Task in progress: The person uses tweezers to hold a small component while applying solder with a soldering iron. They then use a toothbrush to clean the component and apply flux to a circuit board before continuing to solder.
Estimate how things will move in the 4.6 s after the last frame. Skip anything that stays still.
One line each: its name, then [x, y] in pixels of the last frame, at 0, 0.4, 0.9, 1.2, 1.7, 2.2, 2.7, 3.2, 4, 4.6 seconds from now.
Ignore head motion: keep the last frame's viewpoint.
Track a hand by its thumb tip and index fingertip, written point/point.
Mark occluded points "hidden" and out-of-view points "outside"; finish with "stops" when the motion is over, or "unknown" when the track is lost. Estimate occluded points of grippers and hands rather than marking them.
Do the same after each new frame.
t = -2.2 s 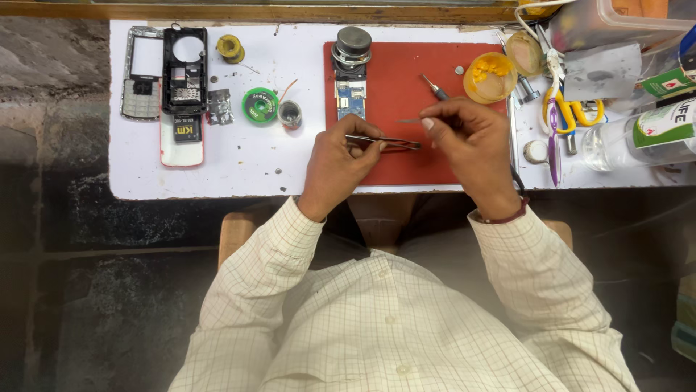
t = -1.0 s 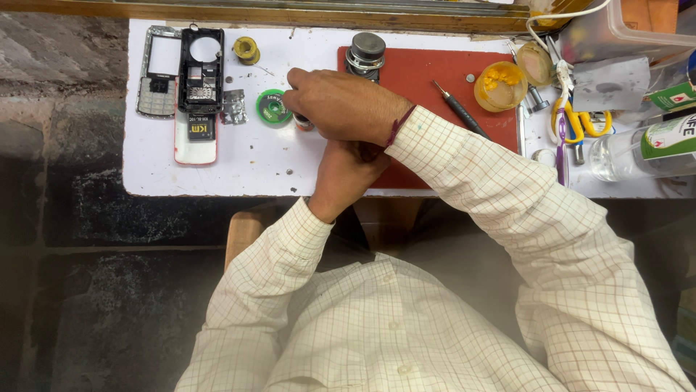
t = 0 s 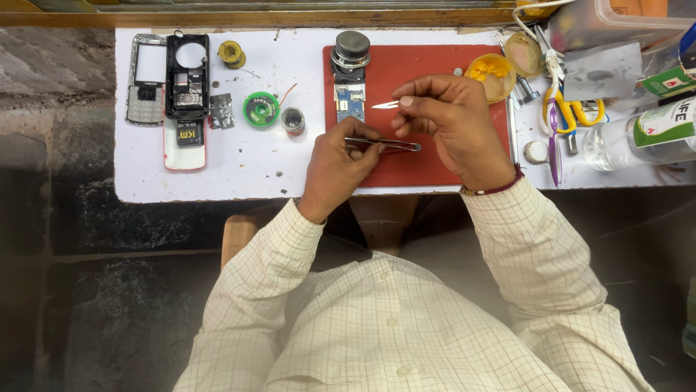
metal tweezers: [383, 143] hidden hidden hidden hidden [369, 141] [383, 143] stops
small metal blade: [386, 106] hidden hidden hidden hidden [298, 104] [378, 103] [426, 149] stops
right hand: [408, 98]/[400, 95] [326, 120]/[320, 115] [298, 123]/[306, 111] [299, 122]/[299, 109] [307, 105]/[303, 105] [307, 91]/[307, 91] [400, 101]/[395, 97] [439, 156]/[440, 151] [444, 152]/[439, 148] [445, 151]/[435, 143]

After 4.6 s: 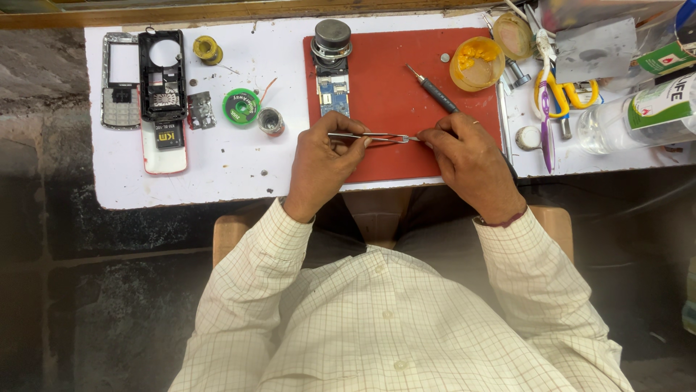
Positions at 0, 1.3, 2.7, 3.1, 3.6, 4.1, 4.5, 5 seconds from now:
small metal blade: [413, 138] [411, 142] [413, 138] [411, 140] [498, 96] [506, 105] stops
right hand: [434, 141]/[424, 134] [436, 146]/[424, 139] [438, 144]/[426, 135] [434, 143]/[422, 136] [513, 104]/[510, 101] [539, 163]/[546, 151] [551, 293]/[554, 277] [522, 227]/[532, 206]

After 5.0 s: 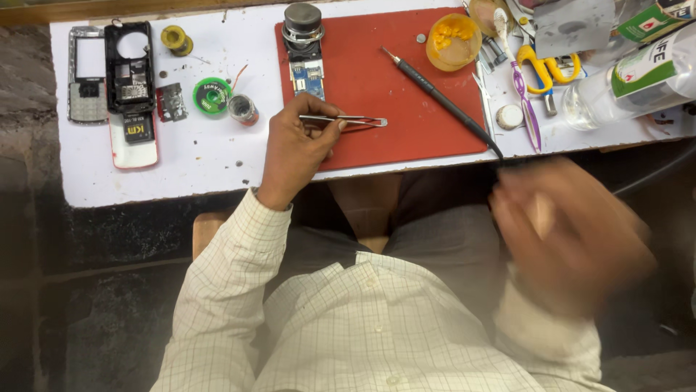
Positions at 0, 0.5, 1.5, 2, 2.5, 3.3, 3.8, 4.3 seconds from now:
black soldering iron: [444, 101] [443, 98] [490, 146] [497, 132] [490, 158] [488, 165] [483, 150] [482, 148]
right hand: [489, 196]/[497, 173] [465, 120]/[473, 115] [555, 147]/[550, 157] [545, 139]/[525, 143] [521, 173]/[530, 166] [511, 173]/[508, 167] [512, 150]/[500, 155] [513, 147]/[502, 153]

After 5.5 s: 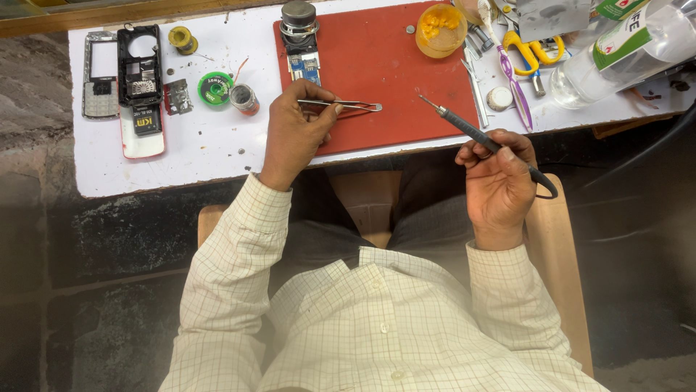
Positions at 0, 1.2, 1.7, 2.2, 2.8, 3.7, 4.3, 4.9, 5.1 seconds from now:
black soldering iron: [482, 138] [467, 111] [461, 116] [460, 122] [461, 123] [461, 123] [461, 122] [466, 115] [474, 100]
tiny silver component: [377, 107] [379, 93] [380, 96] [380, 103] stops
left hand: [343, 101]/[335, 98] [342, 96]/[334, 91] [341, 105]/[335, 99] [341, 112]/[335, 107] stops
right hand: [501, 152]/[500, 142] [457, 106]/[460, 100] [455, 109]/[457, 106] [454, 115]/[456, 114] [454, 116]/[456, 115] [451, 116]/[454, 114] [452, 117]/[454, 113] [459, 109]/[462, 105] [465, 98]/[468, 98]

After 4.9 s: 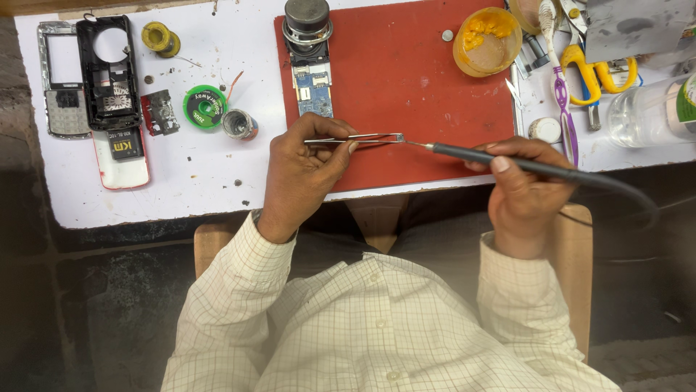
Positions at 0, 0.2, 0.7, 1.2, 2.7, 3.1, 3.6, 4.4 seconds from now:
black soldering iron: [501, 161] [514, 147] [503, 135] [500, 134] [500, 134] [499, 133] [501, 134] [495, 133]
right hand: [494, 155]/[498, 145] [505, 144]/[508, 138] [493, 131]/[497, 124] [491, 131]/[495, 122] [492, 130]/[494, 121] [490, 130]/[492, 124] [490, 129]/[492, 121] [484, 130]/[487, 121]

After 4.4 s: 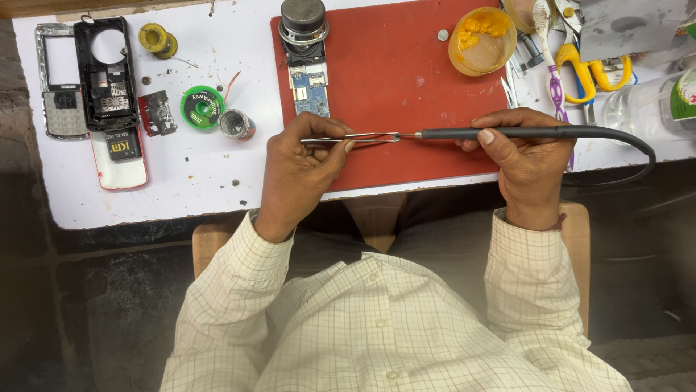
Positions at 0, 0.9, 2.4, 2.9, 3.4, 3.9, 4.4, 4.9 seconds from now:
black soldering iron: [492, 133] [492, 132] [493, 108] [485, 105] stops
right hand: [481, 130]/[484, 122] [481, 128]/[484, 120] [486, 108]/[485, 98] [475, 104]/[474, 96] [480, 104]/[480, 93] [483, 103]/[483, 92] [482, 104]/[483, 93] [479, 104]/[479, 97]

